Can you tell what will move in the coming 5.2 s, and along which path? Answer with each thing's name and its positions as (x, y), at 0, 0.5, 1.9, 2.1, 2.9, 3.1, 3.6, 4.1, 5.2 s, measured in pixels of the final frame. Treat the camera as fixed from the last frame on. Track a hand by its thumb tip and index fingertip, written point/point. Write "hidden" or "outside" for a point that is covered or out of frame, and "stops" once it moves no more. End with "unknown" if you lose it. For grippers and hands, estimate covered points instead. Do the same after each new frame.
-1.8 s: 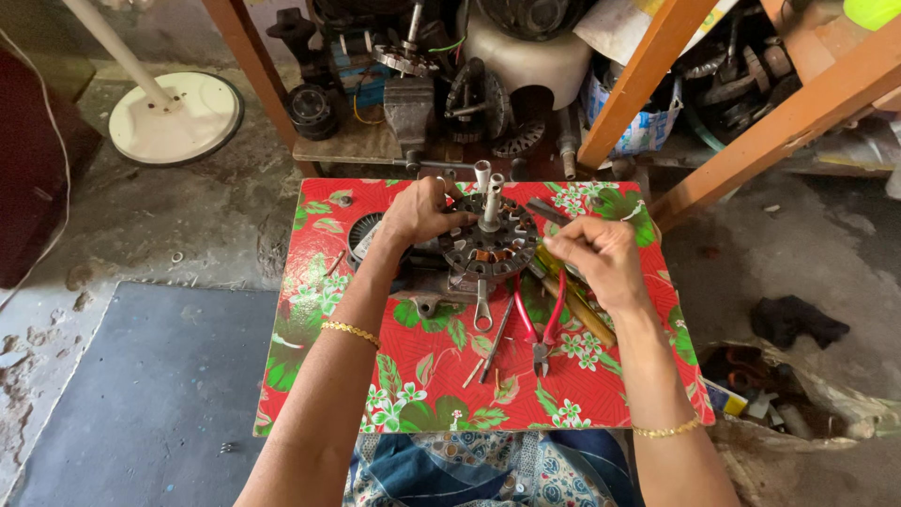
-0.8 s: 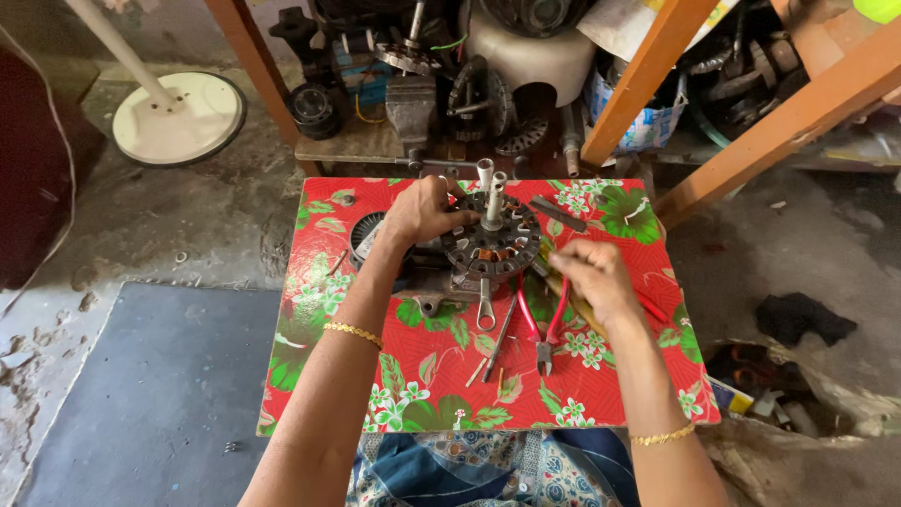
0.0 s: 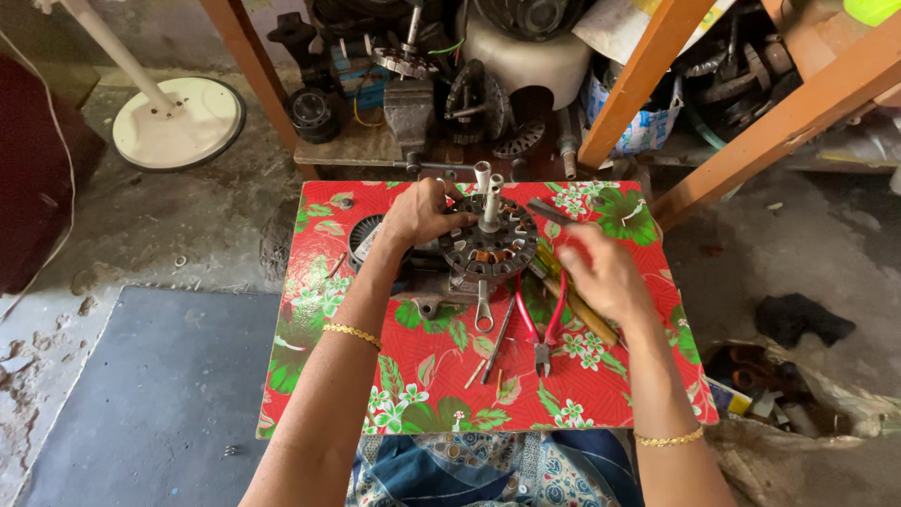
right hand: (565, 252)/(573, 231) (546, 264)/(542, 267) (562, 246)/(556, 257) (553, 273)/(546, 277) (529, 276)/(538, 237) (530, 269)/(523, 281) (561, 313)/(561, 313) (532, 275)/(539, 235) (539, 268)/(546, 240)

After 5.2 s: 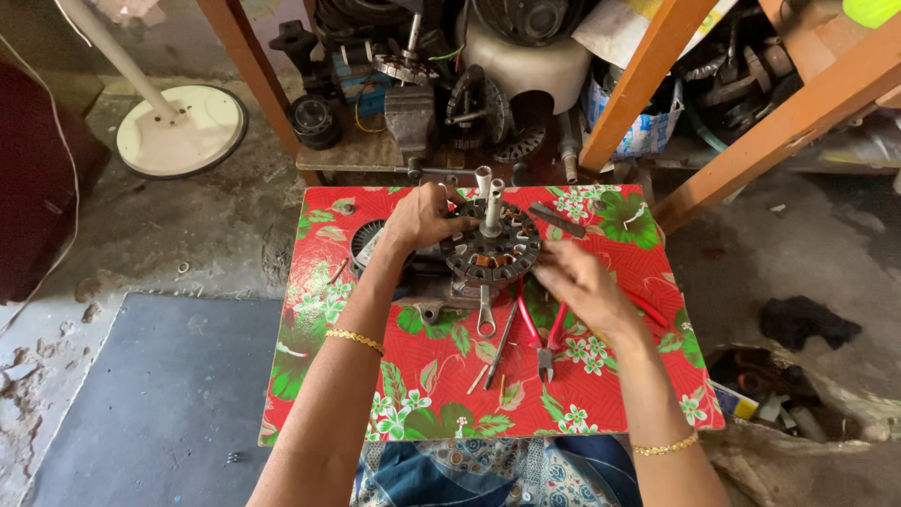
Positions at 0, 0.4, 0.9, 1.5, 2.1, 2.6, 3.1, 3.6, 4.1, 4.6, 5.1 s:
black spool of copper wire: (370, 246) (370, 246) (370, 246) (370, 246) (393, 275) (402, 271) (429, 294) (415, 361) (445, 281) (464, 349) (448, 290)
left hand: (476, 225)/(461, 206) (473, 226)/(459, 212) (474, 225)/(454, 209) (434, 280)/(416, 213) (405, 284)/(390, 226) (394, 266)/(371, 219) (423, 312)/(399, 246) (388, 359)/(393, 277) (430, 302)/(413, 240) (449, 353)/(473, 288) (416, 307)/(413, 235)
right hand: (541, 272)/(547, 244) (546, 259)/(547, 272) (552, 264)/(552, 280) (579, 329)/(578, 335) (578, 359)/(572, 357) (568, 267)/(576, 236) (459, 340)/(451, 352) (505, 295)/(500, 306) (468, 343)/(463, 341) (504, 310)/(493, 308) (478, 331)/(483, 326)

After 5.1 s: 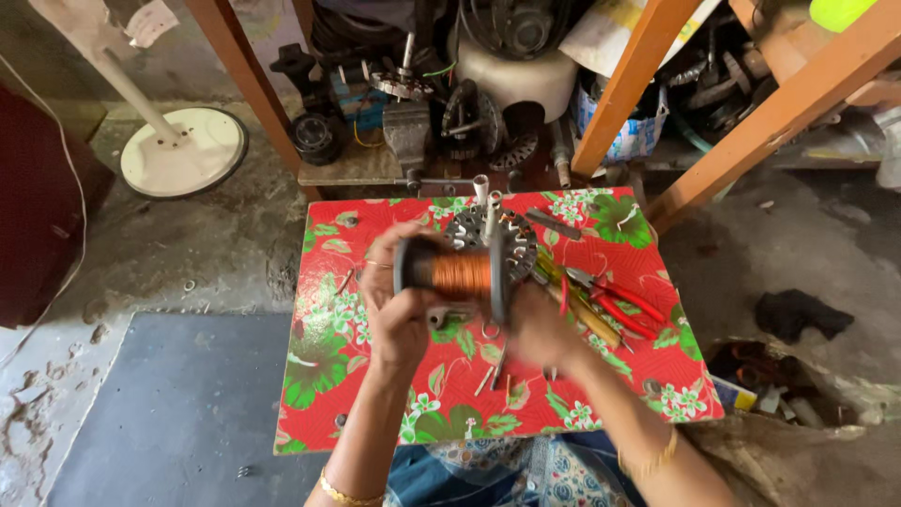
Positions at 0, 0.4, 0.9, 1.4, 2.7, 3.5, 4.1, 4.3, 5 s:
black spool of copper wire: (455, 275) (436, 271) (414, 276) (409, 270) (379, 244) stops
left hand: (422, 299)/(416, 231) (402, 294)/(400, 228) (429, 285)/(419, 232) (429, 242)/(390, 219) (459, 190)/(432, 183) (467, 203)/(453, 208) stops
right hand: (481, 322)/(486, 316) (485, 296)/(476, 294) (500, 301)/(502, 300) (497, 309)/(502, 306) (503, 308)/(507, 303) (529, 270)/(527, 265) (551, 304)/(546, 307) (552, 284)/(551, 281) (559, 249)/(550, 263)

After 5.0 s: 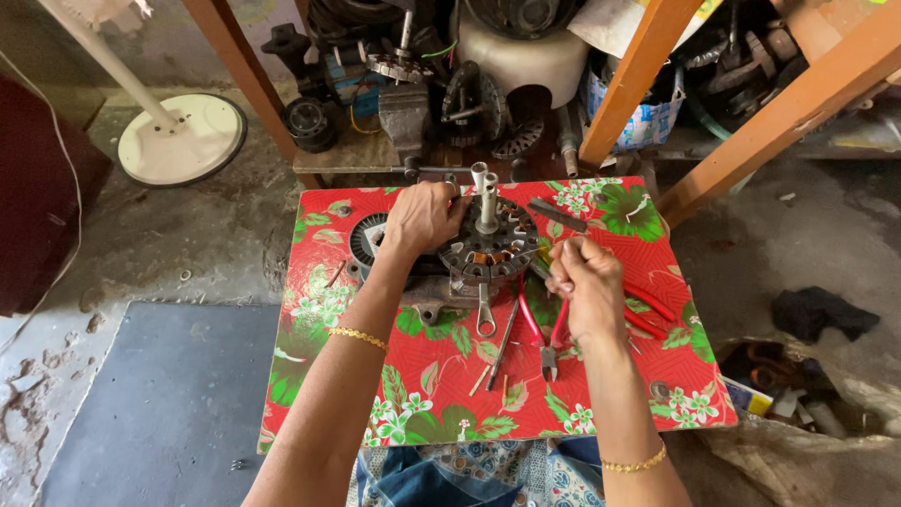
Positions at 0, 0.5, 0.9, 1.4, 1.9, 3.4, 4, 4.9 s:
right hand: (561, 245)/(551, 261) (565, 282)/(556, 276) (523, 273)/(522, 271) (575, 264)/(566, 271) (573, 308)/(560, 314) (550, 288)/(547, 289) (531, 272)/(534, 260) (539, 287)/(538, 292)

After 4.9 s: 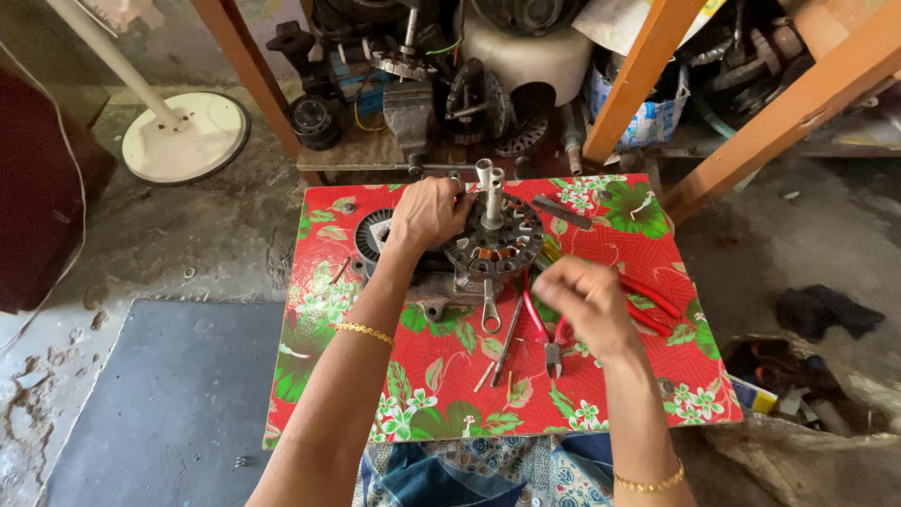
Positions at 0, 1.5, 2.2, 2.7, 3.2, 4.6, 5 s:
right hand: (548, 287)/(547, 291) (558, 306)/(550, 308) (550, 275)/(550, 283) (554, 289)/(560, 305) (554, 282)/(563, 262) (550, 303)/(551, 293) (536, 275)/(529, 286)

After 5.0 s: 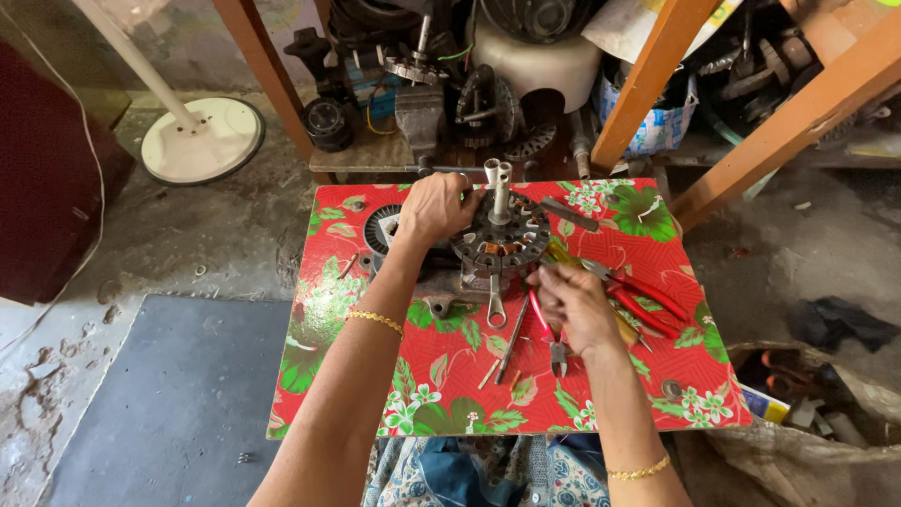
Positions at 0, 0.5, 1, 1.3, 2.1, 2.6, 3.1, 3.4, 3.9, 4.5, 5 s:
right hand: (539, 275)/(531, 285) (577, 237)/(570, 250) (575, 291)/(577, 296) (534, 283)/(529, 282) (560, 262)/(553, 274) (595, 245)/(586, 255) (572, 269)/(567, 264) (548, 262)/(550, 258) (533, 265)/(534, 275) (593, 259)/(588, 264) (606, 246)/(606, 248)

